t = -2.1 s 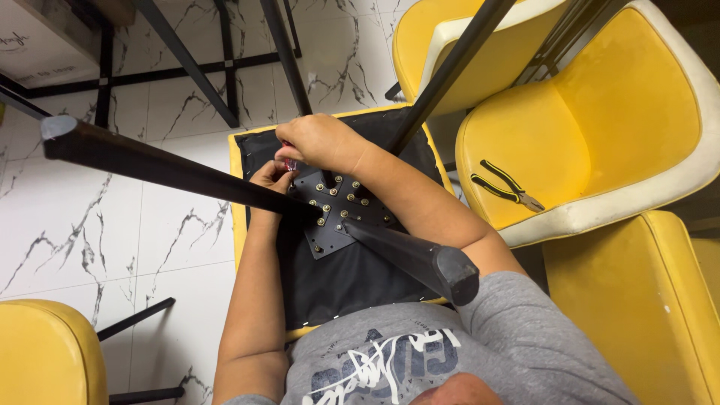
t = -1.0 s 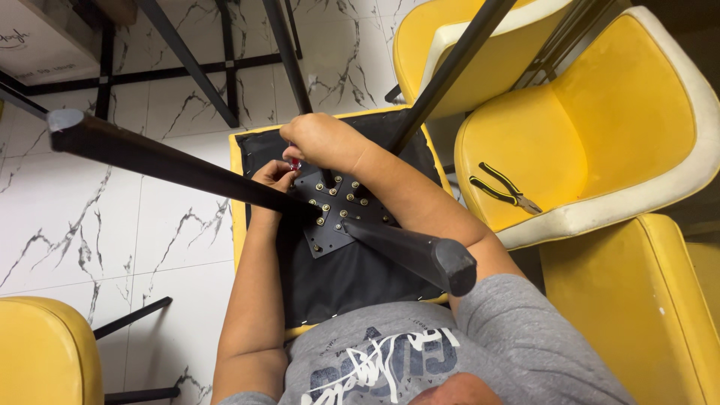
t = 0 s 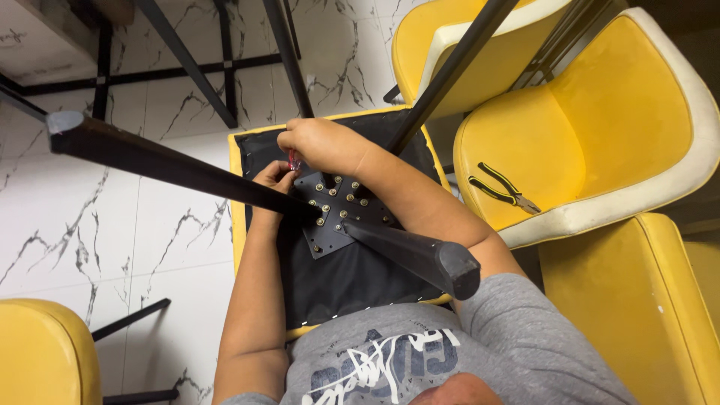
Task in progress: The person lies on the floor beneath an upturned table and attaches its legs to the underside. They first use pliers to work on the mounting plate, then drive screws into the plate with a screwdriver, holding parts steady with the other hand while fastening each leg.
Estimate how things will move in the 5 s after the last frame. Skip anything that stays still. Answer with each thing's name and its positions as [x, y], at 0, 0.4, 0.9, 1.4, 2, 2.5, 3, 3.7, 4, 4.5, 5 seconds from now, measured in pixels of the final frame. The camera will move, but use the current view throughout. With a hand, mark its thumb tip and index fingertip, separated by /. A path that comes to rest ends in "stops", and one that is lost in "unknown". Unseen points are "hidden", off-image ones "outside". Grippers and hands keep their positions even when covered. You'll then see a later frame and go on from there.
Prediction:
right hand: [298, 157]/[291, 151] [289, 154]/[298, 146] [292, 151]/[288, 144] [293, 158]/[284, 145] [281, 159]/[281, 141] [273, 153]/[286, 139] [283, 154]/[278, 148] [288, 154]/[280, 146] [287, 152]/[290, 143] [289, 167]/[280, 153] [280, 161]/[287, 147]

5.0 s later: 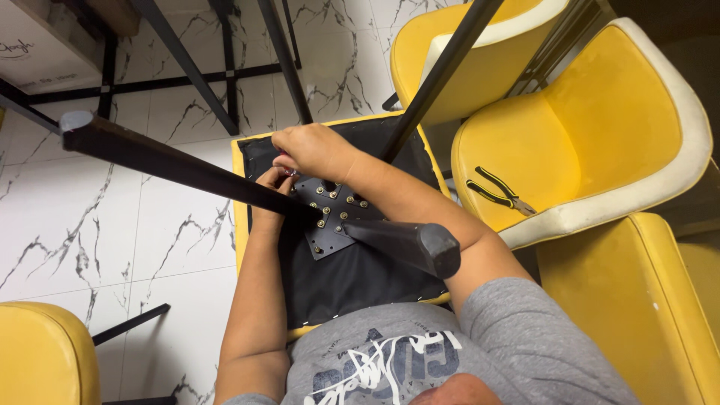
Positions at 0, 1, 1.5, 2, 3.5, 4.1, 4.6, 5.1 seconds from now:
red-handled screwdriver: [288, 166] [289, 160] [290, 167] [363, 121] [355, 142] [367, 127] stops
left hand: [295, 176]/[290, 175] [296, 174]/[292, 169] [298, 173]/[295, 172] [264, 201]/[268, 200] [350, 162]/[350, 140] [374, 137]/[375, 120] [371, 138]/[371, 120] [369, 140]/[365, 122]
right hand: [277, 163]/[285, 149] [288, 162]/[282, 152] [282, 155]/[283, 148] [371, 118]/[371, 97] [353, 142]/[355, 126] [367, 124]/[363, 112] [368, 124]/[360, 112] [362, 127]/[361, 123]

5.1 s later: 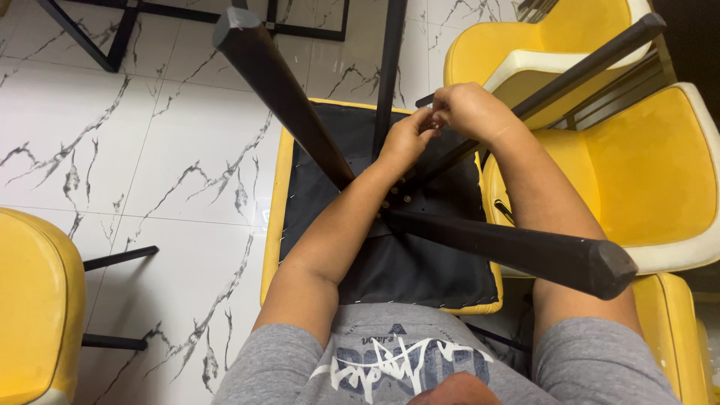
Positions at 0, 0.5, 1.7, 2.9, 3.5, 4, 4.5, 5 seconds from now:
left hand: [435, 131]/[436, 113] [439, 134]/[434, 120] [438, 137]/[440, 115] [435, 143]/[437, 126] [436, 136]/[439, 123] [436, 140]/[428, 124] [437, 136]/[424, 124] [441, 139]/[436, 128]
right hand: [440, 116]/[439, 112] [437, 117]/[432, 107] [450, 109]/[446, 106] [451, 125]/[441, 123] [447, 123]/[435, 124] [439, 118]/[440, 112] [439, 114]/[446, 104] [442, 122]/[428, 112]

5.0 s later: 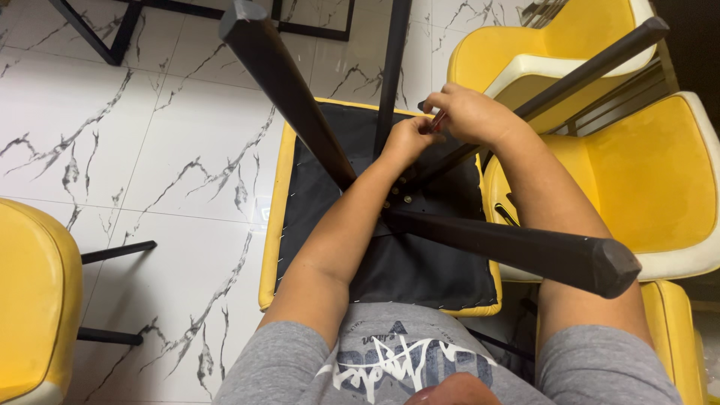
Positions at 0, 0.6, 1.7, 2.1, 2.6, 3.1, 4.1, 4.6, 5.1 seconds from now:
right hand: [444, 123]/[430, 113] [450, 119]/[443, 120] [449, 120]/[435, 120] [441, 118]/[429, 105] [452, 123]/[436, 123] [446, 123]/[436, 120] [441, 120]/[438, 106] [438, 117]/[444, 101] [437, 110]/[449, 107]

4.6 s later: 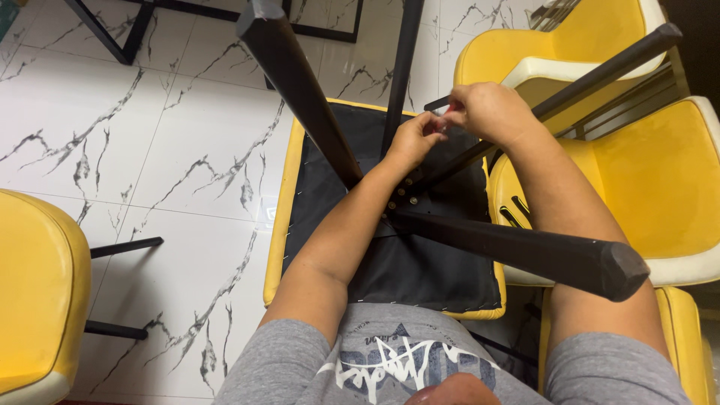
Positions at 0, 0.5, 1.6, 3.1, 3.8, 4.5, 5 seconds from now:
right hand: [447, 117]/[453, 102] [446, 110]/[458, 108] [454, 115]/[455, 106] [458, 120]/[458, 113] [457, 118]/[458, 112] [452, 129]/[450, 122] [450, 127]/[446, 120]

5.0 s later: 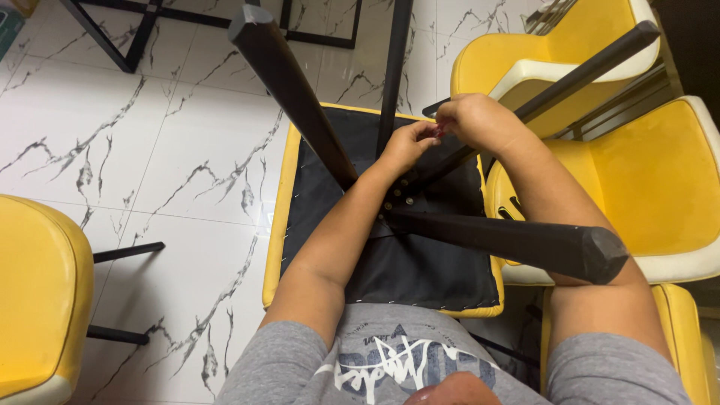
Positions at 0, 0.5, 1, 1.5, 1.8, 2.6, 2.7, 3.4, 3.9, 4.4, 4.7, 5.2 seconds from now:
right hand: [445, 129]/[441, 122] [448, 129]/[442, 117] [449, 123]/[450, 117] [450, 123]/[448, 117] [449, 126]/[448, 113] [451, 127]/[447, 117] [447, 126]/[448, 117] [447, 123]/[454, 116] [450, 127]/[449, 116] [447, 129]/[456, 117] [446, 129]/[454, 121] [450, 131]/[447, 118]

